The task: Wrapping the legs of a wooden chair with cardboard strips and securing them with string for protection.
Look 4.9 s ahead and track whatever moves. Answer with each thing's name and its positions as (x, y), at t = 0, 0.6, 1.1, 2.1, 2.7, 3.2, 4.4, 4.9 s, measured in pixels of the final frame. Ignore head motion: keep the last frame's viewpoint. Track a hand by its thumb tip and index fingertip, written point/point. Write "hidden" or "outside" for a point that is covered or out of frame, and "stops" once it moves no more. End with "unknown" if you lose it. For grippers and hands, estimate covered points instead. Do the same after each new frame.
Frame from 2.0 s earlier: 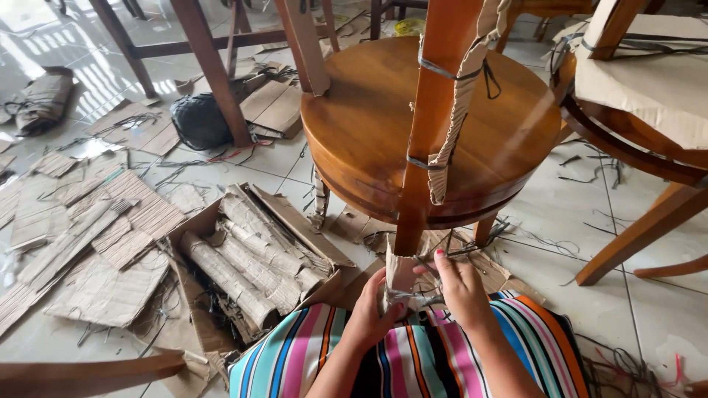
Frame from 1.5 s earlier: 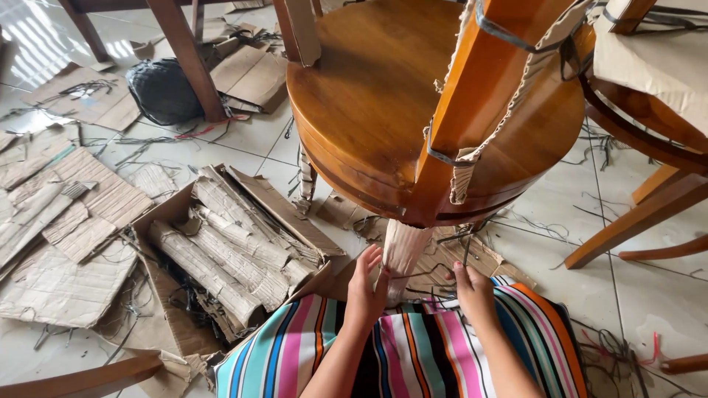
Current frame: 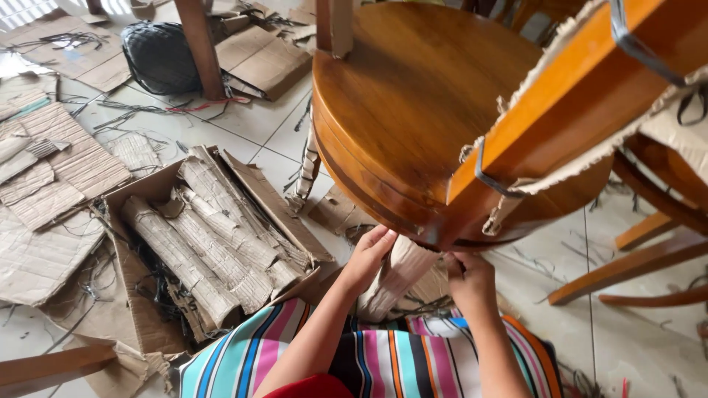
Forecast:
corrugated cardboard sleeve: (396, 276) (411, 279) (411, 255) stops
dark grey plastic string: (440, 254) (420, 272) (429, 272) (425, 274) (427, 288) (426, 269) stops
left hand: (396, 226)/(407, 221) (402, 265)/(408, 265) (420, 271)/(421, 266) (419, 278)/(431, 267) (409, 265)/(425, 263) (413, 268)/(424, 264) (405, 273)/(413, 282) (407, 272)/(413, 279)
right hand: (444, 253)/(443, 251) (444, 288)/(445, 281) (427, 288)/(430, 283) (425, 278)/(424, 275) (447, 294)/(447, 294) (428, 275)/(426, 275) (429, 270)/(433, 268) (425, 273)/(425, 279)

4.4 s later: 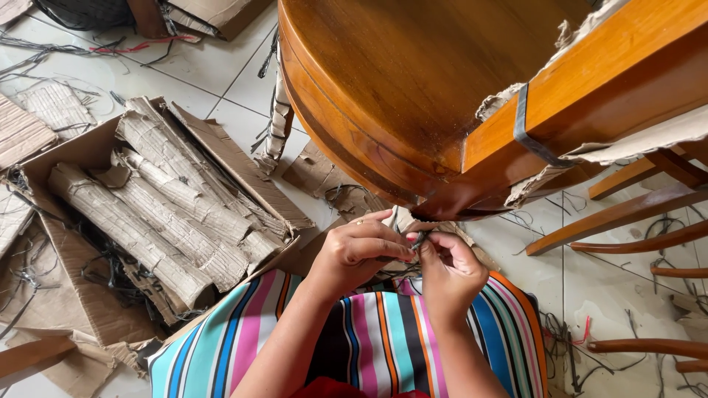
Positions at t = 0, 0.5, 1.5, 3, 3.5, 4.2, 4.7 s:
dark grey plastic string: (418, 239) (419, 235) (398, 222) (422, 236) (425, 278) (420, 272) (450, 227)
left hand: (400, 247)/(409, 257) (401, 245)/(408, 253) (362, 191)/(374, 202) (388, 240)/(362, 274) (403, 288)/(403, 302) (370, 263)/(376, 275) (381, 227)/(379, 227)
right hand: (422, 239)/(427, 236) (419, 243)/(419, 249) (429, 274)/(428, 284) (462, 269)/(465, 254) (456, 270)/(445, 263) (478, 283)/(469, 277) (456, 238)/(454, 230)

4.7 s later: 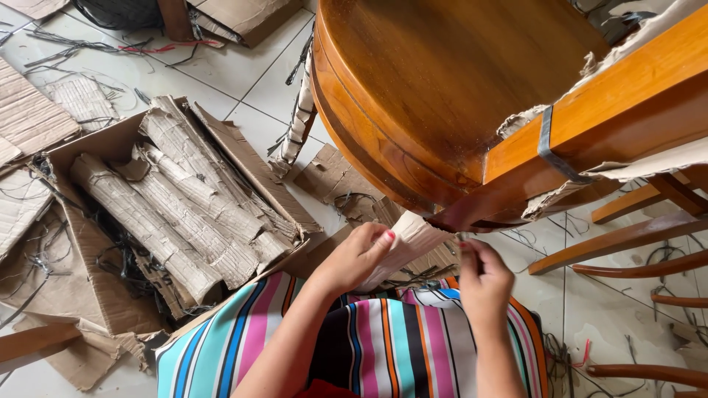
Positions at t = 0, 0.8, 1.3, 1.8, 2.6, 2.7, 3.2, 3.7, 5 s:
dark grey plastic string: (458, 239) (369, 247) (416, 255) (434, 257) (420, 237) (419, 234) (417, 237) (411, 238) (400, 231)
left hand: (391, 235)/(388, 235) (396, 238)/(396, 223) (415, 251)/(416, 247) (417, 258)/(436, 249) (413, 236)/(421, 232) (409, 234)/(411, 219) (416, 253)/(425, 252) (407, 243)/(404, 247) (404, 227)/(404, 229)
right hand: (464, 250)/(462, 243) (421, 261)/(452, 249) (432, 257)/(439, 257) (418, 275)/(414, 265) (434, 250)/(425, 245) (431, 249)/(424, 238) (433, 253)/(427, 248) (427, 257)/(430, 249) (405, 244)/(402, 244)

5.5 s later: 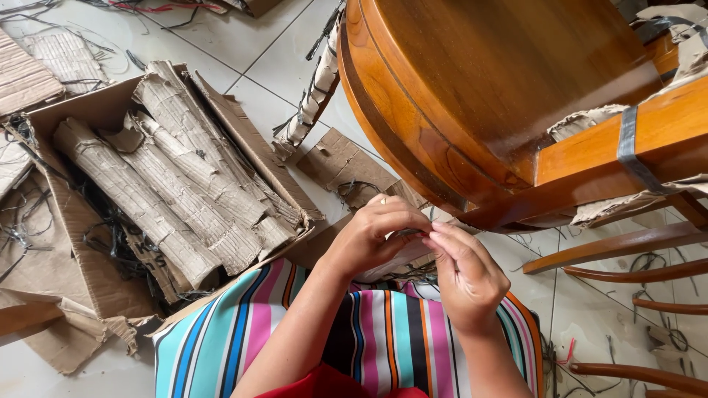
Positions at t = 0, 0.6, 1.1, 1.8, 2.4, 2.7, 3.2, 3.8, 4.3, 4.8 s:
dark grey plastic string: (416, 232) (428, 216) (431, 224) (423, 215) (431, 221) (430, 222) (432, 231) stops
left hand: (424, 233)/(430, 232) (424, 220)/(416, 206) (423, 238)/(398, 174) (420, 229)/(398, 204) (424, 232)/(399, 194) (424, 233)/(402, 200) (417, 213)/(397, 205) (362, 366)/(358, 352) (380, 369)/(358, 357) (377, 361)/(356, 350)
right hand: (428, 237)/(434, 234) (435, 237)/(436, 228) (435, 231)/(432, 232) (435, 229)/(429, 226) (438, 232)/(431, 230) (433, 235)/(429, 233) (453, 255)/(469, 249) (413, 283)/(397, 270) (389, 282)/(388, 286) (386, 301)/(388, 295)

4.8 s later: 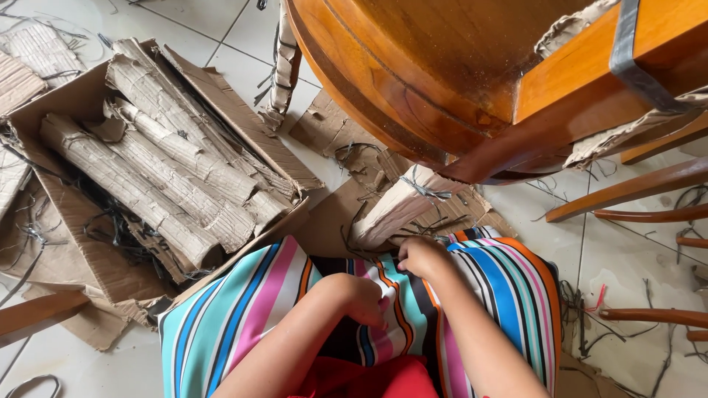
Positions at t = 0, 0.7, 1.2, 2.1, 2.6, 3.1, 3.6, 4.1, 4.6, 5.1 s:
dark grey plastic string: (396, 252) (486, 210) (466, 261) (485, 208) (390, 181) (411, 217) (391, 236) (384, 210) (394, 206) (395, 212)
left hand: (386, 329)/(368, 318) (373, 319)/(374, 311) (435, 267)/(433, 278) (371, 204)/(352, 218) (389, 178)/(404, 173) (399, 218)/(402, 214) (402, 229)/(406, 232) (394, 211)/(400, 215) (391, 203)/(391, 194) (392, 225)/(392, 226)
right hand: (398, 267)/(401, 260) (480, 217)/(464, 214) (515, 215)/(499, 213) (524, 233)/(516, 229) (439, 207)/(442, 228) (440, 236)/(434, 229) (389, 248)/(392, 243) (405, 234)/(403, 225) (400, 226)/(397, 238) (403, 235)/(407, 232)

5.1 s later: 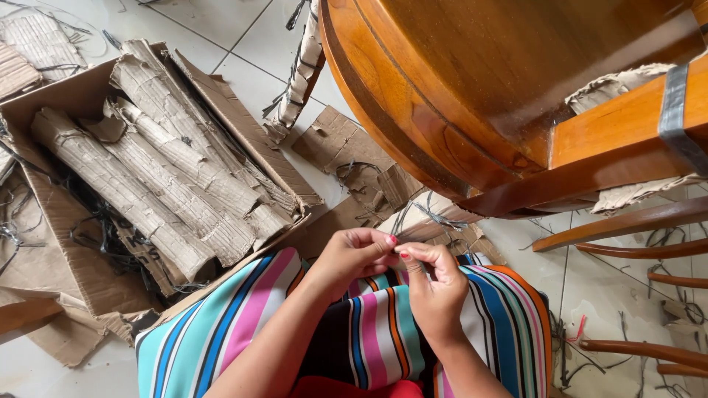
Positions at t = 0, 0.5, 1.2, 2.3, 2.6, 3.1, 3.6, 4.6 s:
dark grey plastic string: (397, 232) (385, 243) (397, 240) (397, 229) (397, 230) (399, 235) (397, 233) (401, 225)
left hand: (391, 244)/(391, 246) (390, 243)/(390, 232) (397, 251)/(392, 250) (391, 237)/(379, 227) (390, 243)/(382, 226) (394, 246)/(395, 250) (376, 217)/(378, 227) (397, 225)/(400, 215)
right hand: (405, 255)/(408, 252) (396, 256)/(398, 253) (401, 257)/(404, 254) (403, 251)/(404, 248) (406, 250)/(400, 245) (405, 253)/(396, 251) (412, 253)/(413, 238) (413, 258)/(410, 261)

